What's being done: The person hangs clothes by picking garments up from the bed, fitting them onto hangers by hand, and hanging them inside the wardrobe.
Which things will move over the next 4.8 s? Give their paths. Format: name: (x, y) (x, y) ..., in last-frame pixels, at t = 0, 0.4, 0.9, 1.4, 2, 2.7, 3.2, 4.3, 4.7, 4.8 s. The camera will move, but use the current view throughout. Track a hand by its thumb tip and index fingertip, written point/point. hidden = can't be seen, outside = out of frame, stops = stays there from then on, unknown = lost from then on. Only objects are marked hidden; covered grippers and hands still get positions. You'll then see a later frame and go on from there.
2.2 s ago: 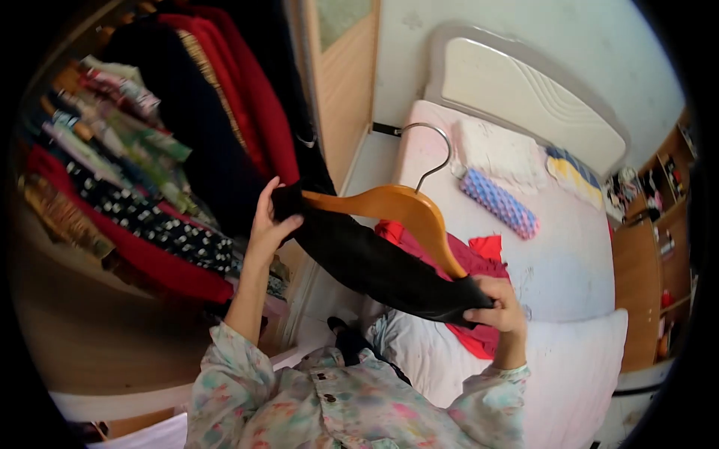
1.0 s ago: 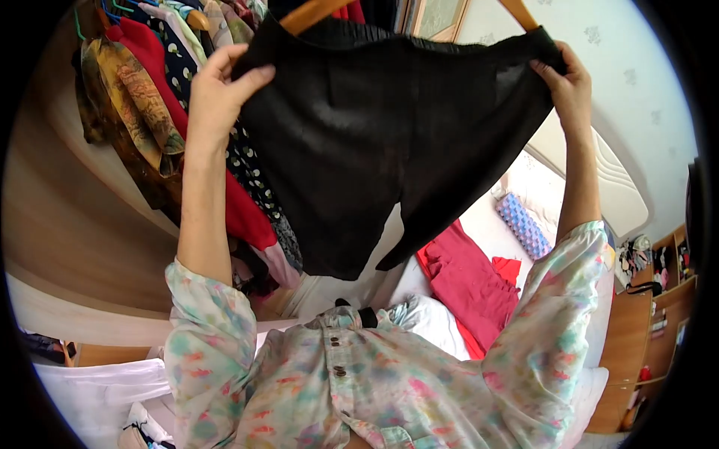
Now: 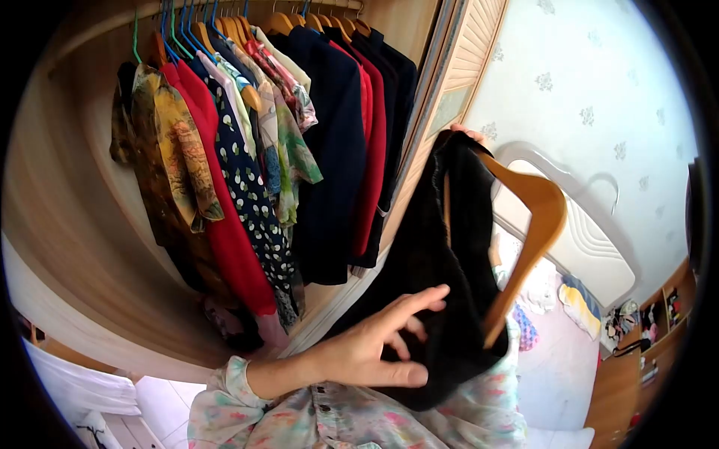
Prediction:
black shorts on wooden hanger: (444, 269) (415, 305) (406, 287) (398, 244) (386, 233) (291, 308) (217, 340) (321, 385) (366, 358) (373, 358)
left hand: (418, 374)/(435, 292) (403, 225)/(400, 159) (375, 203)/(359, 186) (322, 163)/(305, 146) (281, 137)/(276, 134) (109, 215)/(108, 205) (183, 242)/(149, 214) (232, 333)/(205, 300) (265, 280)/(233, 223) (250, 264)/(220, 204)
right hand: (458, 144)/(462, 133) (408, 190)/(406, 167) (442, 236)/(426, 214) (489, 212)/(491, 203) (491, 163)/(501, 153) (403, 303)/(368, 203) (215, 327)/(196, 277) (413, 290)/(400, 253) (500, 267)/(486, 214) (509, 279)/(492, 216)

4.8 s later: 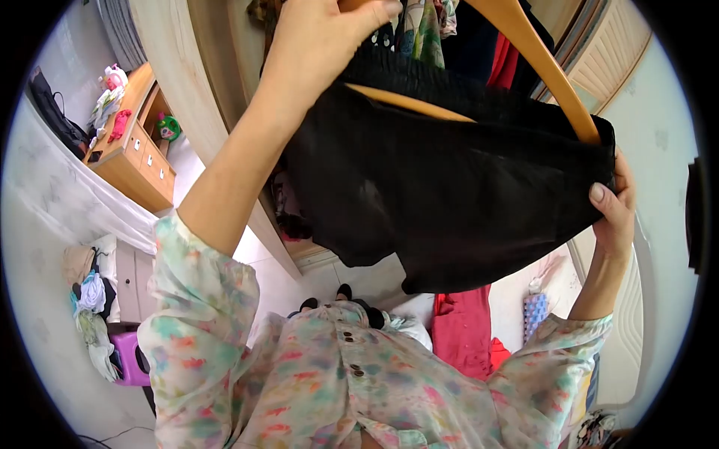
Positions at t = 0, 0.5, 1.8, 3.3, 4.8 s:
black shorts on wooden hanger: (444, 191) (401, 162) (431, 66) (334, 10) outside
left hand: (396, 4)/outside outside (386, 257)/(383, 245) (304, 127)/(275, 111) outside
right hand: (592, 190)/(588, 135) (530, 147)/(489, 81) unknown

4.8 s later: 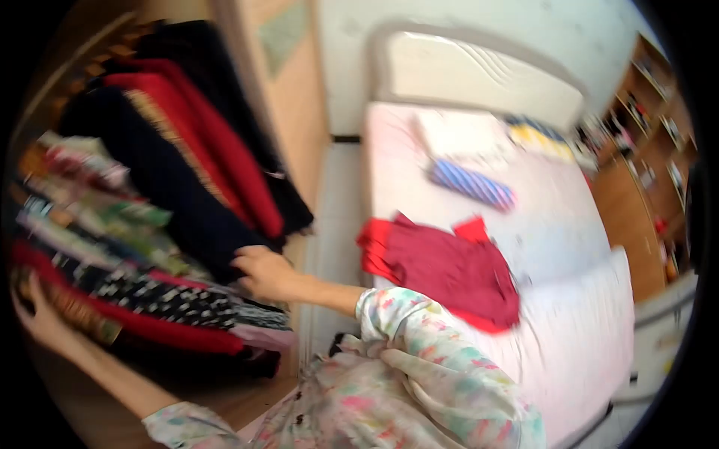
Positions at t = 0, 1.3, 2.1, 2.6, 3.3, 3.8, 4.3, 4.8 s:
maroon blouse on purple hanger: (452, 273) (452, 273) (479, 234) (435, 232) (233, 314) (186, 353) (78, 353) (82, 343)
right hand: (253, 285)/(244, 267) (511, 307)/(514, 312) (543, 241)/(540, 237) (568, 177)/(570, 170) (516, 40)/outside outside/(113, 413) unknown

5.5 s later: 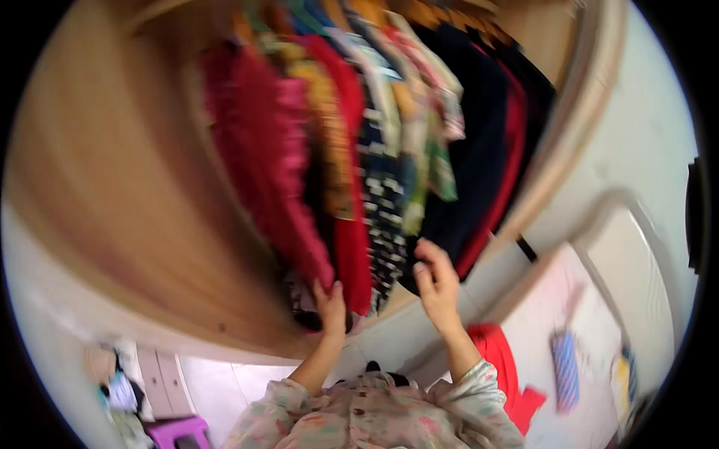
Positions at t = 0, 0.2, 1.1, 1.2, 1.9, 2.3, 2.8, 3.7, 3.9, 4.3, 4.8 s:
maroon blouse on purple hanger: (267, 163) (259, 226) stops
bright red top on pink hanger: (503, 370) (503, 370) (494, 405) (496, 400) (525, 365) (486, 377) (401, 353) (427, 313) (404, 296) (249, 202) (226, 204)
left hand: (336, 284)/(318, 276) (370, 321)/(360, 311) (452, 366)/(451, 363) (447, 365)/(446, 361) (471, 332)/(469, 299) (437, 328)/(442, 321) (384, 329)/(386, 317) (282, 232)/(274, 201) (226, 167)/(201, 144) (235, 199)/(214, 178) (268, 222)/(227, 215)
right hand: (417, 270)/(422, 251) (451, 357)/(456, 346) outside outside (548, 411)/(547, 408) (534, 401)/(537, 391) (454, 349)/(457, 325) (514, 346)/(506, 313) (487, 287)/(474, 257) (249, 83)/(236, 47) (196, 162)/(195, 103)

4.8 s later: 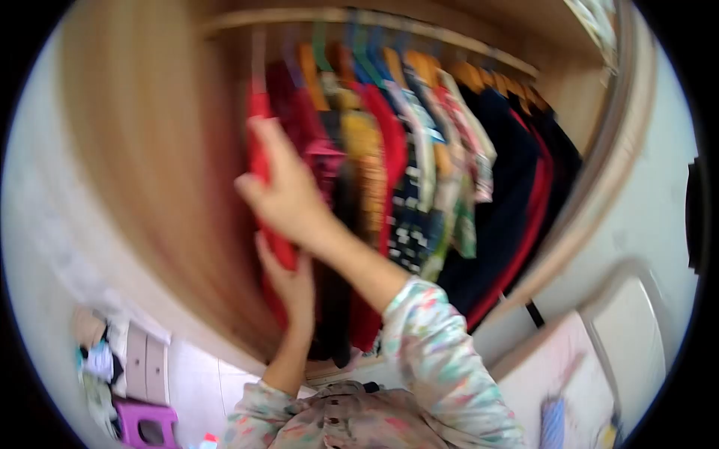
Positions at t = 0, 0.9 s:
bright red top on pink hanger: (270, 224) (320, 235)
left hand: (300, 249)/(263, 233) (363, 310)/(334, 285)
right hand: (253, 181)/(262, 127) (430, 397)/(431, 370)

